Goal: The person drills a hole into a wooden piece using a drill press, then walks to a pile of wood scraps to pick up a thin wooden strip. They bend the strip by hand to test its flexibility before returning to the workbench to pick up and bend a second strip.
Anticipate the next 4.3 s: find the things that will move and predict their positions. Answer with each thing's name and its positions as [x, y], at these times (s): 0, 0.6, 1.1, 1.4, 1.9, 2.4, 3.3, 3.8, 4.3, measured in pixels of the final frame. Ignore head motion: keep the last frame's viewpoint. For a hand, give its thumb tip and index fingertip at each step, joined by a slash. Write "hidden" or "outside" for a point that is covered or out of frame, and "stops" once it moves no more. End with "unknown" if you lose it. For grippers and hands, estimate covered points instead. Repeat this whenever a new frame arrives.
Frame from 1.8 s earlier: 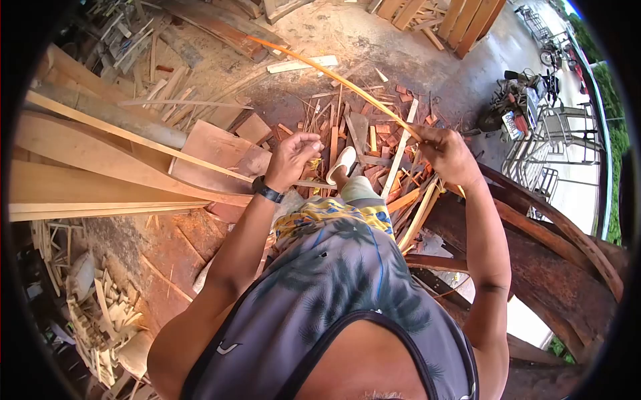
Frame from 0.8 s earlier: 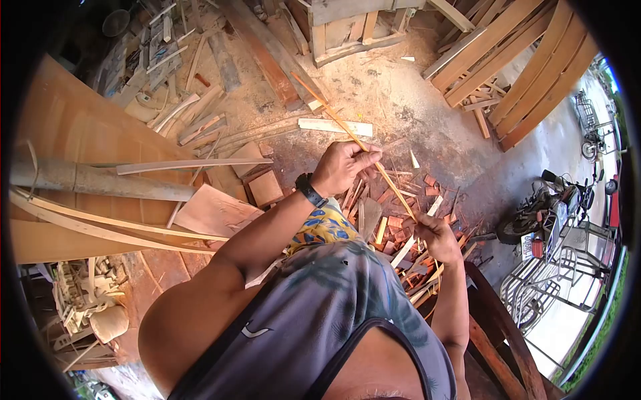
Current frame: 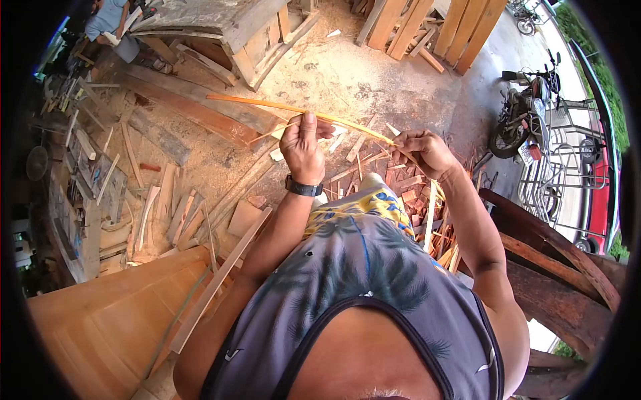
thin orange wooden strip: [346, 123] [314, 104] [370, 45] [387, 43] [433, 46] [399, 24] [458, 60] [393, 48] [334, 36]
left hand: [309, 110]/[319, 116] [227, 127]/[231, 137] [343, 42]/[332, 36] [379, 23]/[377, 30] [434, 44]/[428, 44] [411, 25]/[405, 32] [435, 51]/[427, 51] [379, 48]/[381, 56] [392, 60]/[386, 61]
right hand: [401, 143]/[394, 146] [380, 105]/[373, 111] [404, 64]/[397, 69] [413, 64]/[404, 66] [398, 66]/[397, 70] [411, 66]/[409, 69] [404, 55]/[403, 54] [410, 41]/[409, 43] [393, 62]/[394, 66]

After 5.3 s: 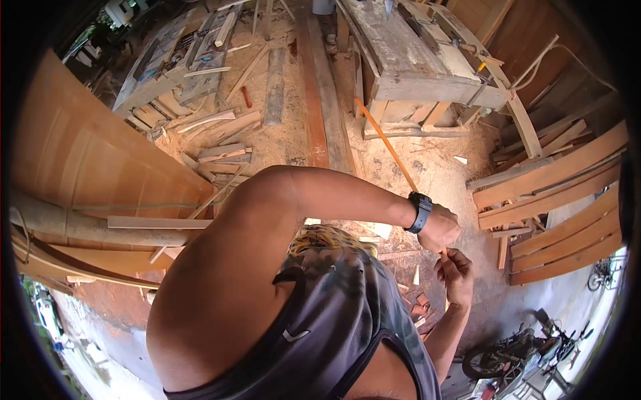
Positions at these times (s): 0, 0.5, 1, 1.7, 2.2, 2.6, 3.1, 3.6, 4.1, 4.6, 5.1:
thin orange wooden strip: [409, 182] [441, 243] [478, 272] [469, 277] [455, 304] [451, 325] [475, 303] [433, 352] [479, 345] [514, 315] [523, 172]
left hand: [436, 239]/[434, 235] [442, 240]/[441, 238] [481, 256]/[476, 262] [480, 270]/[471, 267] [456, 298]/[455, 300] [455, 320]/[455, 325] [479, 296]/[472, 293] [437, 342]/[444, 347] [476, 349]/[481, 341] [530, 306]/[522, 307] [573, 109]/[573, 123]
right hand: [444, 254]/[440, 252] [437, 261]/[435, 260] [473, 283]/[472, 281] [465, 286]/[469, 287] [442, 318]/[442, 313] [442, 334]/[428, 330] [462, 315]/[462, 313] [421, 364]/[407, 361] [470, 357]/[463, 348] [507, 323]/[492, 324] [479, 350]/[471, 351]

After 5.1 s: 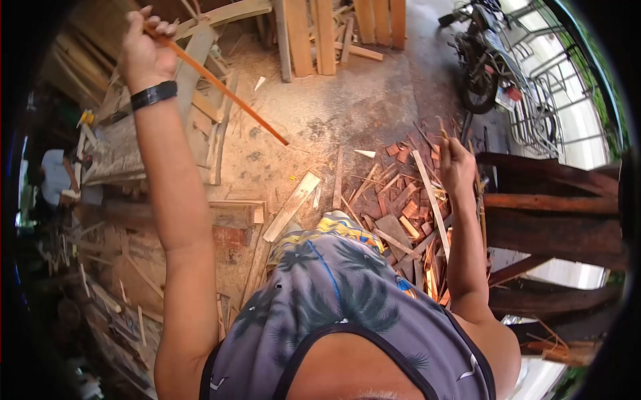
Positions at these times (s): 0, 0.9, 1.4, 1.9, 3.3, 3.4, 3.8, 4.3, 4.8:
thin orange wooden strip: [208, 76] [145, 299] [144, 307] [133, 306] [123, 278] [124, 277] [123, 279] [122, 291] [123, 295]
left hand: [133, 13]/[150, 8] [127, 306]/[128, 295] [159, 322]/[162, 322] [139, 319]/[142, 318] [161, 334]/[163, 327] [163, 333]/[164, 327] [160, 334]/[161, 328] [156, 335]/[159, 329] [154, 335]/[156, 329]
right hand: [445, 139]/[443, 148] [173, 279]/[172, 275] [136, 304]/[123, 304] [124, 291]/[123, 291] [116, 259]/[117, 258] [116, 257]/[117, 256] [115, 263]/[117, 261] [116, 279]/[118, 280] [122, 291]/[123, 292]

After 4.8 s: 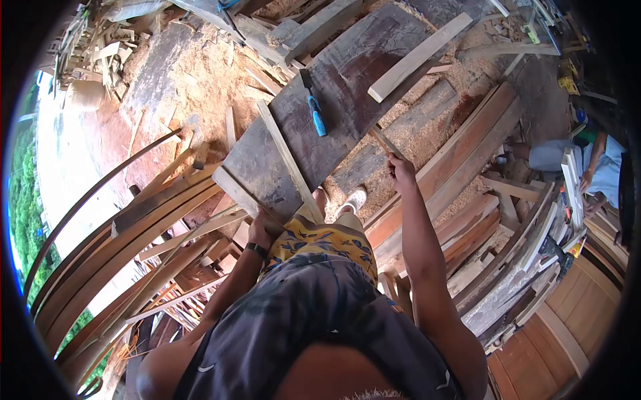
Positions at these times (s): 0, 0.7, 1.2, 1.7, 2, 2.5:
right hand: [390, 151]/[387, 153] [374, 136]/[370, 133] [374, 135]/[372, 134] [378, 136]/[381, 135] [381, 134]/[383, 132] [378, 132]/[380, 130]

